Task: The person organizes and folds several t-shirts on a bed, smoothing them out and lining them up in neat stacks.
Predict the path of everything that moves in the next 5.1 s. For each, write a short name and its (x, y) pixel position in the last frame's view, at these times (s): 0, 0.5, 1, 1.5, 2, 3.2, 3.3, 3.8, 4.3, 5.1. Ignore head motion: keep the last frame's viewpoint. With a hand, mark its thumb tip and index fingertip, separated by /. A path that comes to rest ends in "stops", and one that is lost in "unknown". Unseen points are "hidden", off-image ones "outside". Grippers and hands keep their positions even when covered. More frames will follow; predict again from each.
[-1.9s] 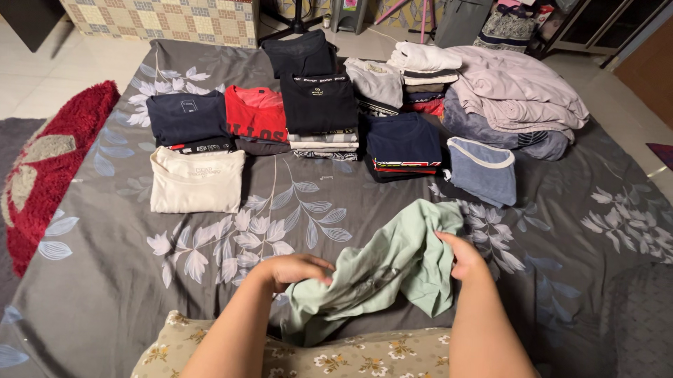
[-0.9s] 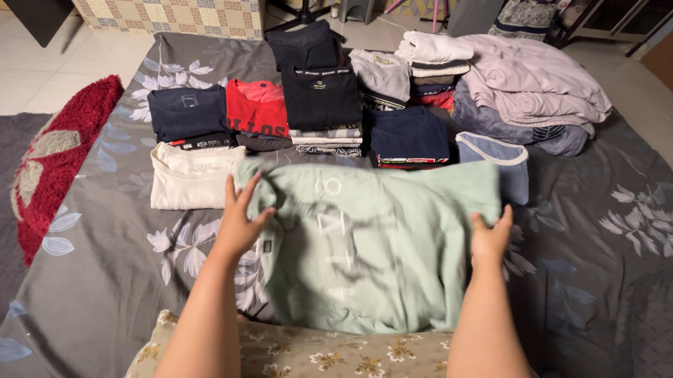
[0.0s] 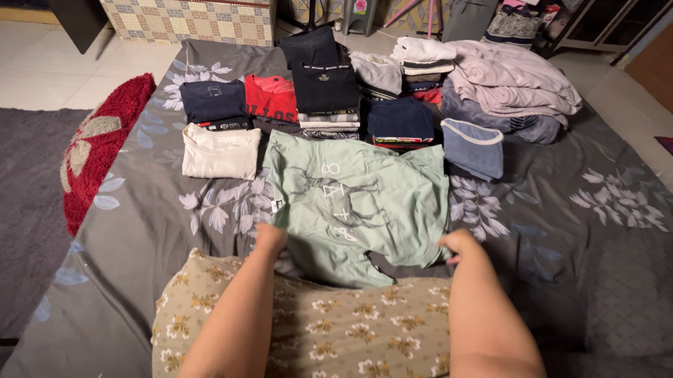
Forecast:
left hand: (280, 237)/(265, 221) (289, 251)/(267, 229) (286, 217)/(278, 205) (252, 261)/(243, 261) (262, 217)/(269, 209) (245, 154)/(242, 153) (253, 154)/(249, 148) (256, 202)/(262, 192) (265, 240)/(264, 223) (256, 253)/(255, 249)
right hand: (438, 243)/(443, 243) (414, 258)/(430, 254) (481, 221)/(487, 222) (473, 252)/(476, 249) (445, 218)/(455, 208) (453, 148)/(456, 146) (451, 149)/(458, 144) (439, 210)/(454, 194) (452, 241)/(466, 235) (476, 261)/(454, 244)

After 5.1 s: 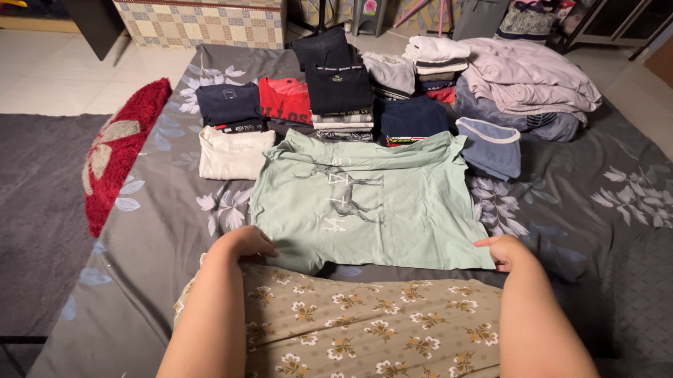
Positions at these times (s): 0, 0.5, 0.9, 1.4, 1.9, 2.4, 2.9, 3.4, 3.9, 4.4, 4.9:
mint green printed t-shirt: (365, 206) (365, 176) (360, 178) (366, 183) (367, 186) (377, 216) (365, 218) (375, 214) stops
left hand: (274, 253)/(273, 248) (256, 184)/(259, 173) (256, 169)/(251, 155) (254, 198)/(247, 201) (254, 215)/(245, 223) (258, 254)/(249, 256) (279, 241)/(266, 241) (281, 197)/(280, 196) (277, 211)/(284, 212) (286, 201)/(285, 214) (283, 210)/(279, 220)
right hand: (495, 261)/(471, 244) (480, 205)/(483, 206) (473, 195)/(472, 193) (472, 215)/(482, 218) (488, 224)/(492, 222) (504, 256)/(506, 260) (436, 209)/(435, 199) (381, 210)/(380, 188) (325, 197)/(323, 197) (320, 228)/(324, 226) (323, 230)/(321, 228)

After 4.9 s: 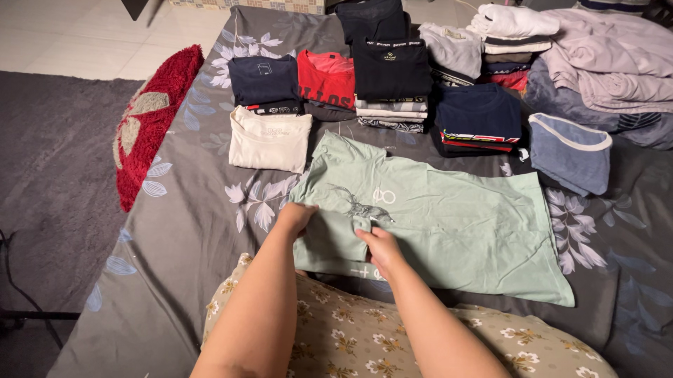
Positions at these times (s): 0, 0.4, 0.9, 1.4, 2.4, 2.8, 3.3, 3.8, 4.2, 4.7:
mint green printed t-shirt: (424, 224) (425, 225) (436, 226) (408, 223) (423, 225) (413, 222) stops
left hand: (317, 206)/(311, 214) (307, 215)/(310, 197) (310, 225)/(314, 200) (283, 236)/(271, 217) (301, 216)/(306, 200) (318, 218)/(311, 204) (319, 207)/(315, 204) (321, 209)/(316, 202) (322, 206)/(319, 200) (324, 209)/(323, 197)
right hand: (361, 234)/(358, 230) (361, 240)/(366, 218) (369, 241)/(385, 210) (528, 263)/(545, 260) (550, 249)/(562, 239) (519, 241)/(510, 228) (526, 237)/(522, 233) (524, 238)/(517, 233) (526, 234)/(519, 232) (522, 243)/(516, 233)

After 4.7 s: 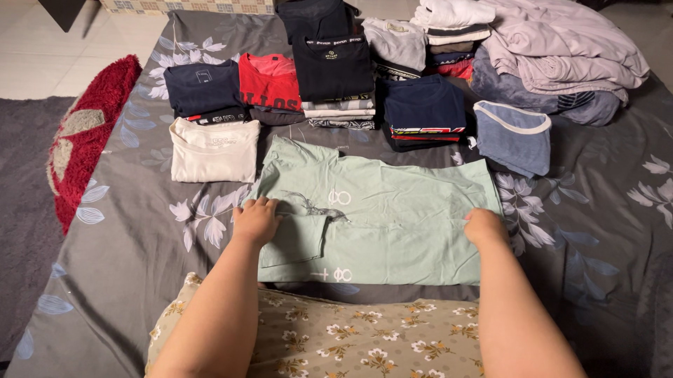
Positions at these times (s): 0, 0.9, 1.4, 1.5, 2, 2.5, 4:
mint green printed t-shirt: (371, 219) (377, 222) (376, 221) (375, 220) (372, 224) (368, 221) (380, 245)
left hand: (276, 218)/(275, 205) (270, 211)/(254, 206) (320, 235)/(311, 229) (321, 234)/(316, 222) (296, 191)/(287, 168) (279, 168)/(264, 155) (269, 231)/(263, 227)
right hand: (474, 227)/(468, 219) (424, 220)/(426, 209) (424, 221)/(426, 211) (425, 220)/(427, 211) (434, 192)/(446, 177) (474, 185)/(467, 161) (495, 256)/(510, 248)

